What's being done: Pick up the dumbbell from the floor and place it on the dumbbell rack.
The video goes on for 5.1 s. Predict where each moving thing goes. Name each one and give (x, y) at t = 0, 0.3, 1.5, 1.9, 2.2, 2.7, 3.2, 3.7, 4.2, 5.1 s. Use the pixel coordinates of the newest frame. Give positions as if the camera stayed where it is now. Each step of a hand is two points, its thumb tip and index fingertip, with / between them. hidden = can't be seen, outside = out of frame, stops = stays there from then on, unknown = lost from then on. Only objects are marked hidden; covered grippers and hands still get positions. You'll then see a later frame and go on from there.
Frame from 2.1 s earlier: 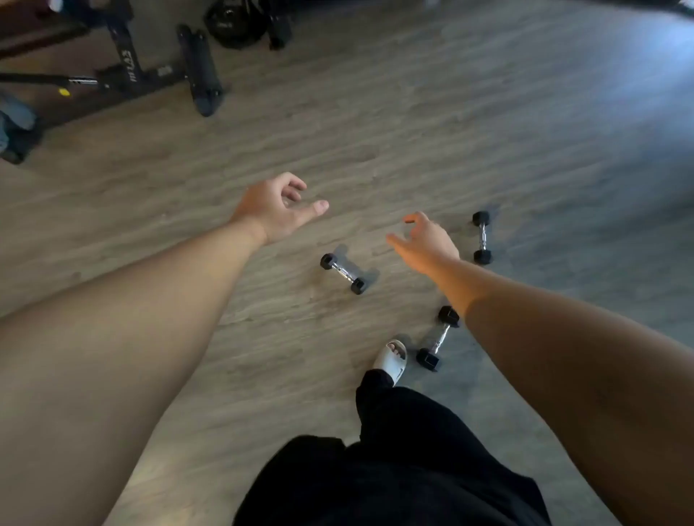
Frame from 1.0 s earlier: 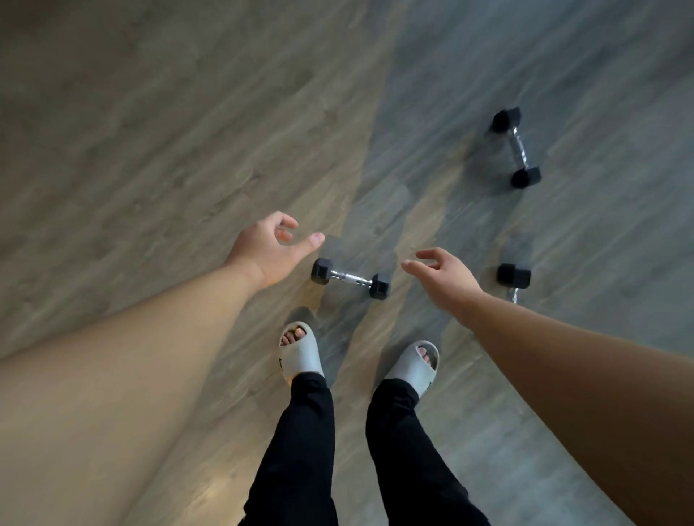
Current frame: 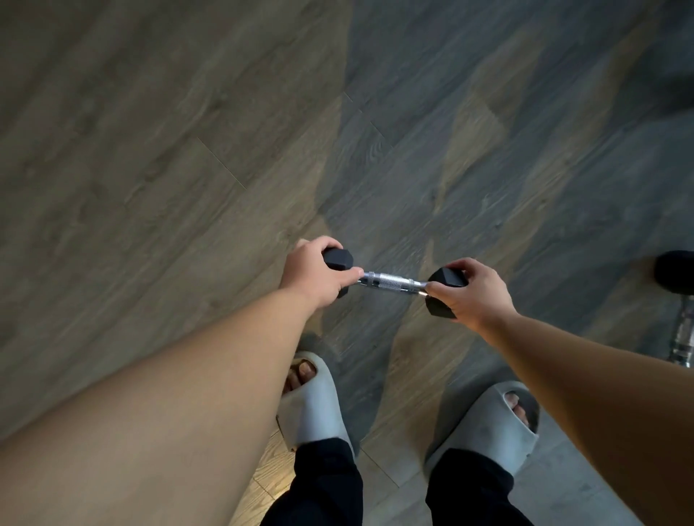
small black hex dumbbell: (391, 283) (357, 166) hidden hidden hidden hidden hidden hidden hidden hidden
left hand: (362, 270)/(342, 252) (287, 123)/(253, 78) unknown
right hand: (423, 284)/(441, 274) (434, 168)/(466, 176) unknown

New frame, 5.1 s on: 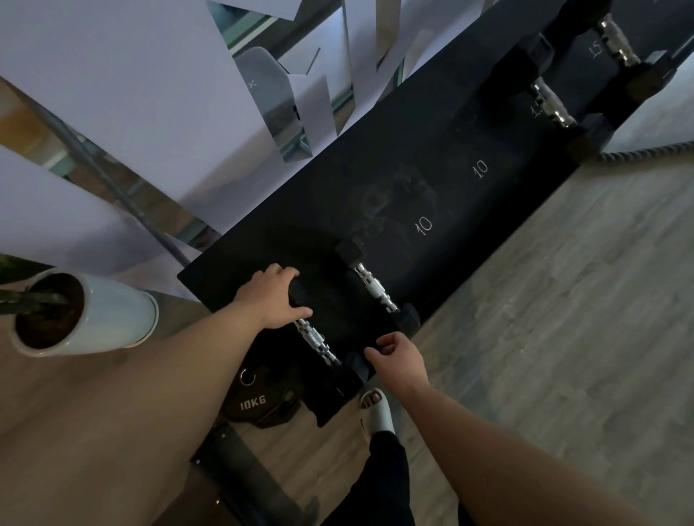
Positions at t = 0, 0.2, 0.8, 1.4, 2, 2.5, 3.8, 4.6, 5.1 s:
black hex dumbbell: (317, 341) (317, 341) (315, 337) (324, 337) (434, 230) (487, 168) (509, 155) (496, 168) (496, 166)
left hand: (312, 309)/(296, 273) (308, 312)/(298, 272) (291, 323)/(297, 272) (303, 324)/(299, 265) (420, 213)/(412, 155) (479, 141)/(469, 95) (480, 133)/(490, 102) (475, 149)/(479, 114) (477, 141)/(467, 123)
right hand: (367, 348)/(379, 342) (339, 355)/(367, 351) (333, 359)/(366, 353) (346, 360)/(374, 350) (454, 257)/(477, 254) (506, 188)/(521, 189) (524, 197)/(545, 184) (500, 205)/(531, 186) (575, 173)/(590, 175)

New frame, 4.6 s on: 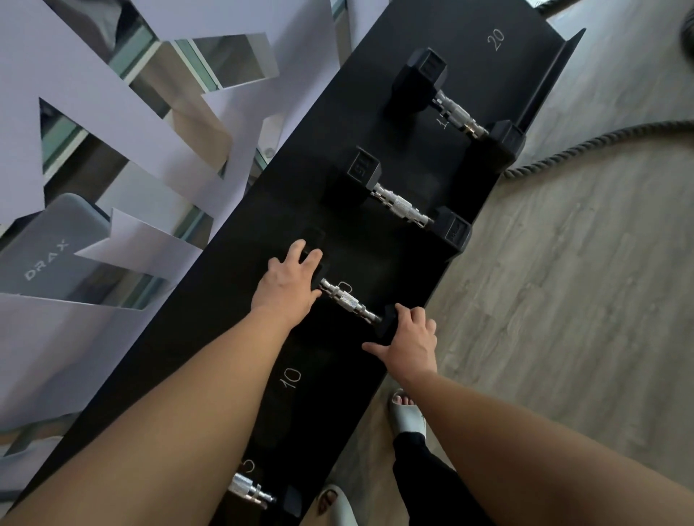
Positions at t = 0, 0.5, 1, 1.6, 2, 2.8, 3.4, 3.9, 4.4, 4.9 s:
left hand: (318, 291)/(314, 249) (291, 321)/(285, 287) (391, 482)/(368, 447) unknown
right hand: (364, 343)/(399, 304) (418, 324)/(444, 305) outside unknown

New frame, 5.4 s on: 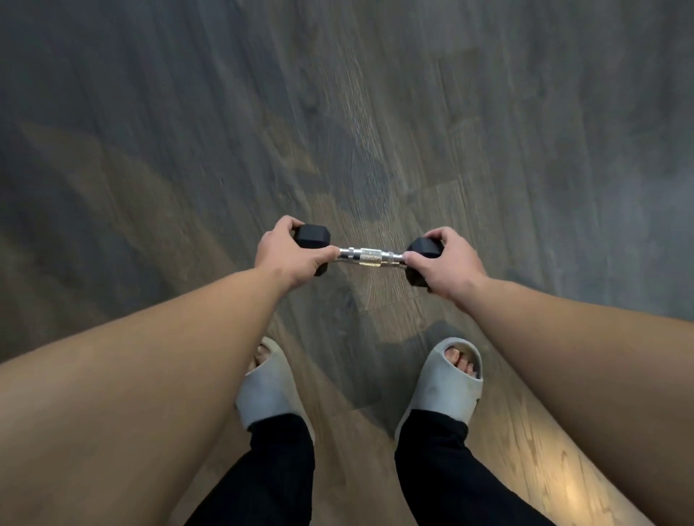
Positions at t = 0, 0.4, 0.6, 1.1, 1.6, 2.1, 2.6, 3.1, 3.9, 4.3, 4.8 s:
small black hex dumbbell: (370, 257) (163, 300) hidden hidden hidden hidden hidden hidden hidden hidden hidden
left hand: (340, 251)/(310, 238) outside unknown
right hand: (403, 255)/(421, 242) (330, 264)/(393, 224) unknown

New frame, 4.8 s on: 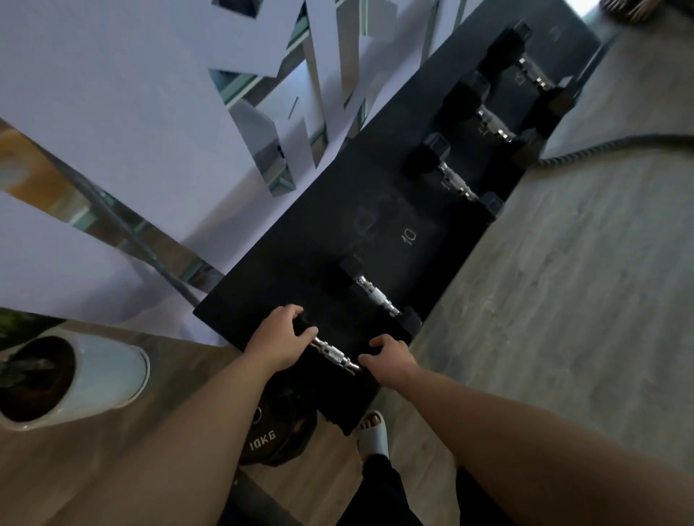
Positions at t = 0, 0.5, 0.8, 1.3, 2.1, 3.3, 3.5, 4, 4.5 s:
left hand: (316, 328)/(302, 309) (422, 255)/(406, 255) (685, 229)/(643, 220) outside unknown
right hand: (359, 356)/(371, 342) (497, 282)/(497, 280) outside outside unknown

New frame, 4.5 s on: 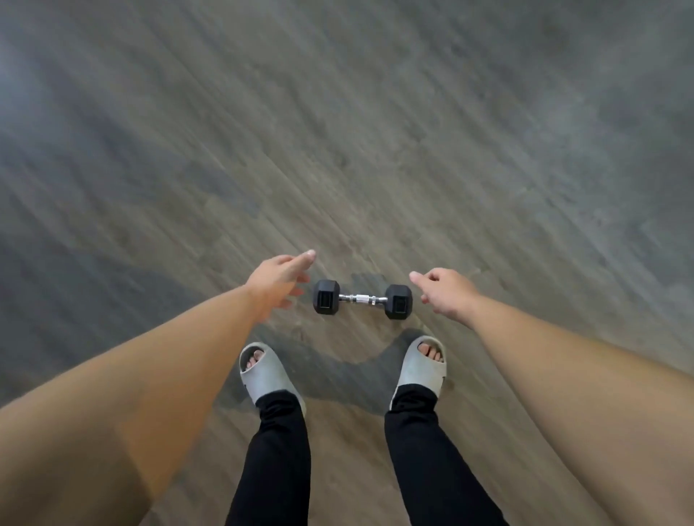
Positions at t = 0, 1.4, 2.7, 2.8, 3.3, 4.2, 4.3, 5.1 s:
larger black hex dumbbell: (362, 299) (181, 214) hidden hidden hidden hidden outside outside
left hand: (316, 254)/(311, 269) (91, 188)/(67, 182) unknown
right hand: (409, 270)/(416, 292) (217, 174)/(263, 163) unknown

